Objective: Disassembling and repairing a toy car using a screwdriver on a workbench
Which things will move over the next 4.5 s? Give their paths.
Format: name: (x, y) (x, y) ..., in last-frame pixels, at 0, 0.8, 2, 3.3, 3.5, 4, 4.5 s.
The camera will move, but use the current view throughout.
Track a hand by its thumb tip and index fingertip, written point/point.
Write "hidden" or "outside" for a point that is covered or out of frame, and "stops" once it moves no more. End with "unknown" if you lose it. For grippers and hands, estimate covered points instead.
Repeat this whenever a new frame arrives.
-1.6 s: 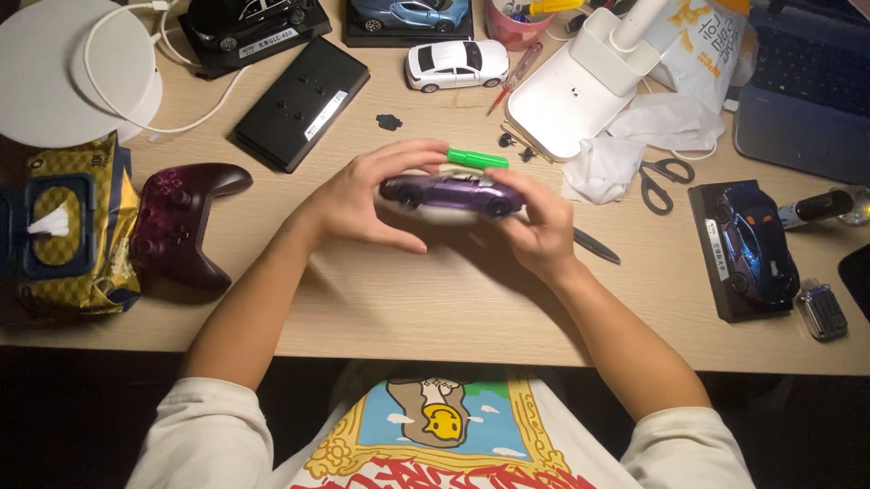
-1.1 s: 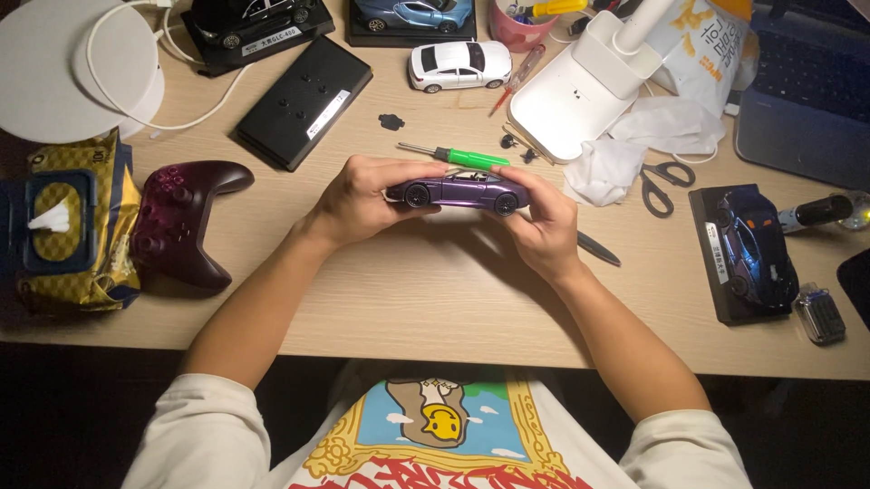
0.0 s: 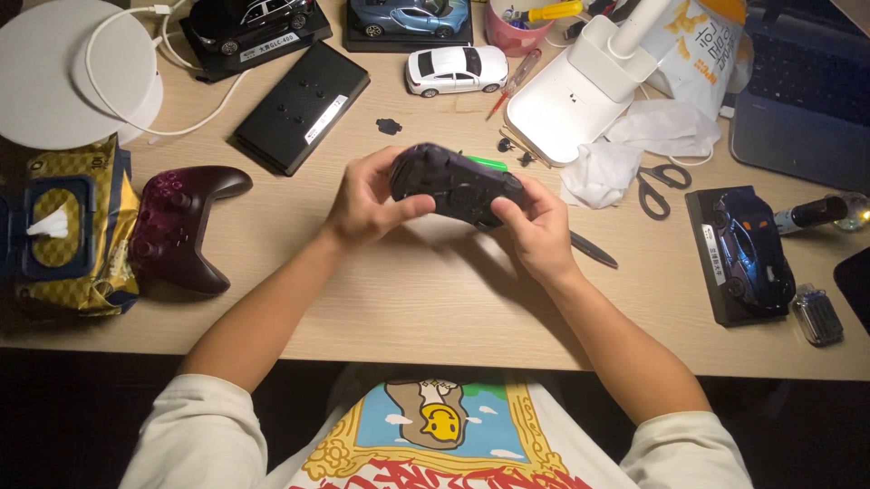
purple toy car with black underside: (457, 186) (413, 198) (397, 198) (367, 183) (378, 190) (388, 201) (393, 206)
left hand: (439, 202)/(434, 161) (419, 230)/(442, 165) (402, 180)/(414, 151) (370, 162)/(385, 143) (386, 175)/(402, 156) (399, 187)/(419, 165) (403, 195)/(426, 171)
right hand: (497, 197)/(500, 174) (446, 244)/(440, 233) (442, 250)/(432, 234) (587, 95)/(581, 94) (585, 88)/(581, 85) (588, 93)/(579, 100) (597, 59)/(595, 66)

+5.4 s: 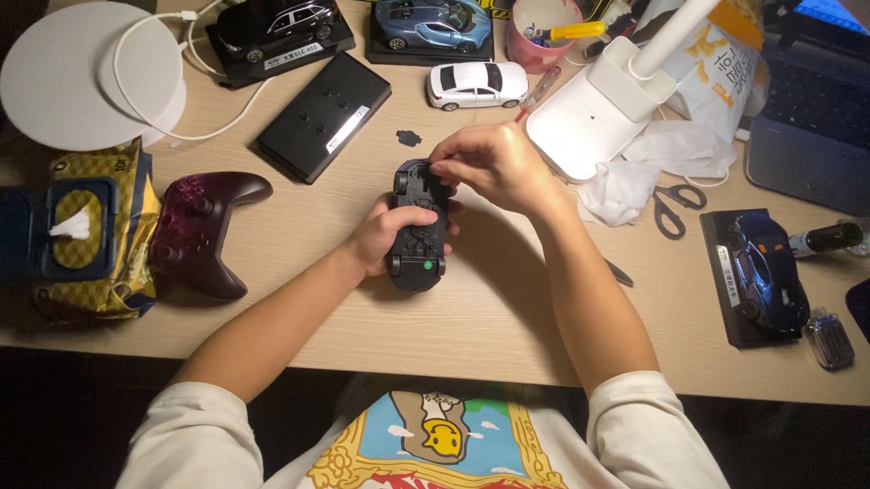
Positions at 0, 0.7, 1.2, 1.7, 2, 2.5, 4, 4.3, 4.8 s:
purple toy car with black underside: (419, 224) (420, 223) (421, 225) (421, 227) (421, 229) (418, 220) (342, 165) stops
left hand: (449, 211)/(450, 202) (452, 214)/(451, 205) (452, 214)/(448, 208) (451, 219)/(451, 210) (443, 221)/(447, 213) (430, 207)/(451, 189) (334, 138)/(344, 123) (333, 140)/(341, 126) (345, 145)/(350, 130)
right hand: (436, 170)/(434, 169) (433, 171)/(434, 167) (437, 171)/(439, 166) (433, 175)/(432, 160) (438, 170)/(436, 157) (633, 125)/(628, 123) (399, 187)/(403, 191) (395, 191)/(399, 193) (399, 204)/(401, 200)

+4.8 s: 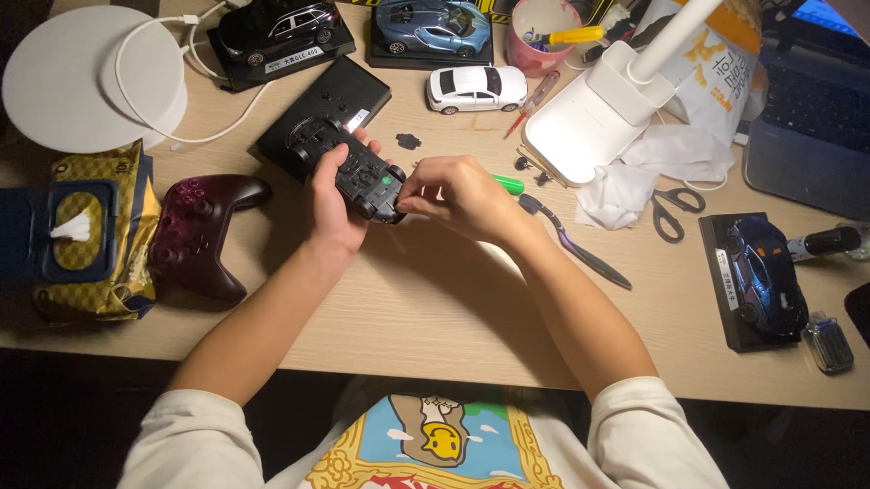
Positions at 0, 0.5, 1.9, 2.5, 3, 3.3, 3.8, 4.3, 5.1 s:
purple toy car with black underside: (348, 170) (348, 170) (429, 201) (433, 208) (439, 212) (445, 217) (451, 222) (455, 230) (453, 231)
green-handled screwdriver: (500, 182) (500, 182) (500, 182) (500, 182) (480, 156) (522, 140) (515, 158) (515, 165) (525, 173)
left hand: (347, 148)/(352, 133) (345, 147)/(351, 131) (432, 185)/(449, 180) (438, 203)/(451, 182) (443, 208)/(454, 184) (450, 215)/(457, 189) (459, 230)/(445, 168) stops
right hand: (400, 207)/(402, 203) (398, 205)/(402, 200) (443, 215)/(443, 225) (563, 168)/(566, 163) (509, 169)/(522, 157) (573, 141)/(590, 115) (547, 157)/(554, 141) (520, 160)/(534, 144) (514, 144)/(533, 128)

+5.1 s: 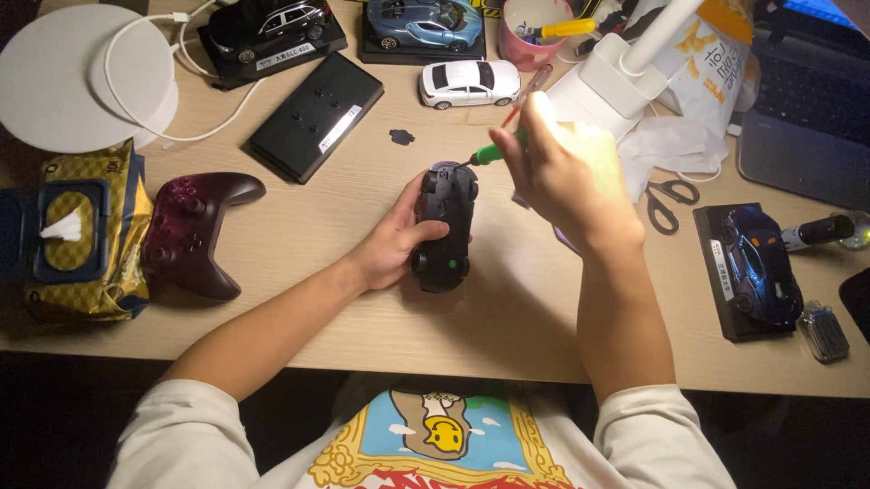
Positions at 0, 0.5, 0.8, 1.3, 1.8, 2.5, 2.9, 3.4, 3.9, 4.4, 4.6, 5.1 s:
left hand: (451, 231)/(439, 165) (448, 229)/(437, 166) (450, 229)/(440, 167) (448, 228)/(438, 165) (446, 228)/(438, 167) (448, 228)/(439, 166) (449, 231)/(441, 168) (449, 232)/(440, 168) (448, 228)/(437, 167) (442, 222)/(431, 155) (445, 226)/(438, 160) (442, 215)/(430, 153)
right hand: (502, 137)/(521, 121) (490, 130)/(521, 123) (497, 127)/(532, 136) (498, 130)/(530, 128) (500, 146)/(510, 117) (489, 152)/(500, 113) (483, 159)/(500, 116) (494, 171)/(505, 148) (496, 160)/(508, 133) (498, 168)/(509, 166) (512, 165)/(525, 150) (509, 161)/(508, 148)

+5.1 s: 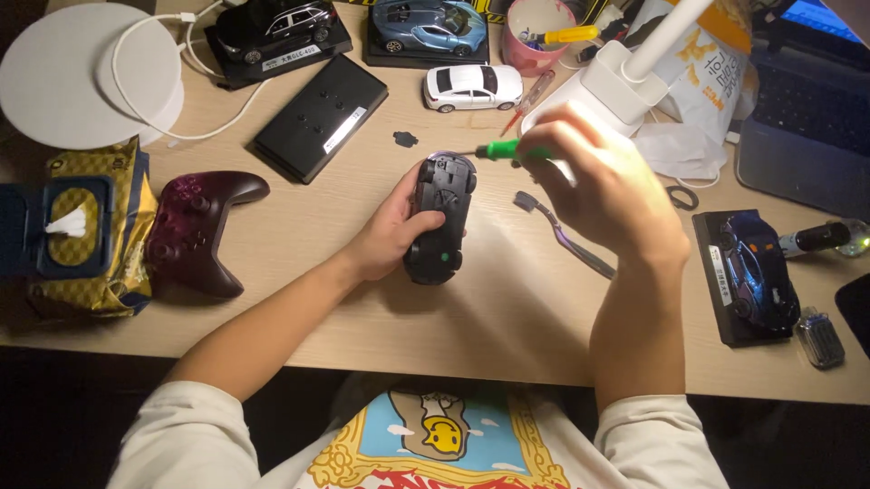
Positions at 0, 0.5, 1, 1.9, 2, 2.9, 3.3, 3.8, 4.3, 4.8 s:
purple toy car with black underside: (440, 219) (400, 174) (401, 177) (401, 179) (401, 178) (399, 178) (404, 175) (406, 173) (393, 158) (399, 163)
green-handled screwdriver: (500, 149) (475, 212) (461, 215) (459, 213) (459, 214) (453, 219) (449, 217) (450, 224) (456, 227) (464, 262)
left hand: (448, 216)/(436, 154) (396, 160)/(383, 139) (396, 161)/(381, 139) (397, 162)/(383, 138) (397, 161)/(384, 138) (414, 170)/(406, 185) (437, 215)/(432, 179) (434, 215)/(428, 179) (432, 203)/(422, 174) (422, 205)/(416, 181)
right hand: (517, 163)/(517, 150) (497, 206)/(496, 190) (476, 210)/(476, 196) (471, 210)/(471, 197) (472, 210)/(473, 196) (470, 213)/(487, 201) (464, 219)/(475, 204) (452, 218)/(475, 217) (471, 237)/(498, 235) (473, 279)/(480, 283)

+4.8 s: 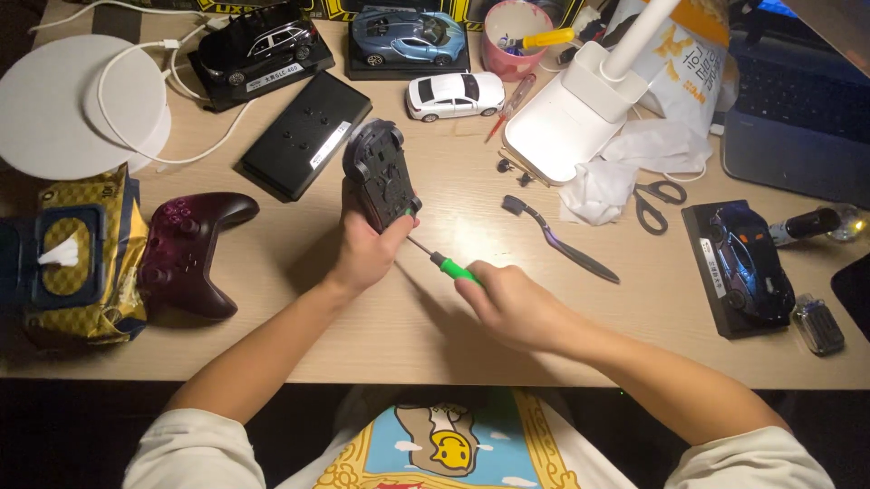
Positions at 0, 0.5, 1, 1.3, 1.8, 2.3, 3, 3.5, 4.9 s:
purple toy car with black underside: (382, 175) (387, 183) (378, 181) (371, 177) (365, 176) (357, 171) (357, 175) (361, 176) (346, 163)
green-handled screwdriver: (453, 269) (457, 264) (457, 257) (452, 255) (457, 253) (453, 253) (460, 250) (460, 257) (448, 237)
left hand: (408, 214)/(401, 192) (414, 219)/(405, 209) (403, 215)/(387, 193) (410, 209)/(395, 186) (407, 207)/(389, 180) (401, 205)/(378, 177) (404, 206)/(391, 180) (405, 207)/(395, 182) (394, 193)/(374, 164)
right hand: (462, 285)/(470, 289) (463, 279)/(478, 270) (457, 255)/(465, 261) (474, 267)/(457, 253) (469, 267)/(463, 249) (450, 277)/(455, 253) (475, 267)/(465, 245) (456, 283)/(465, 255) (461, 246)/(454, 236)

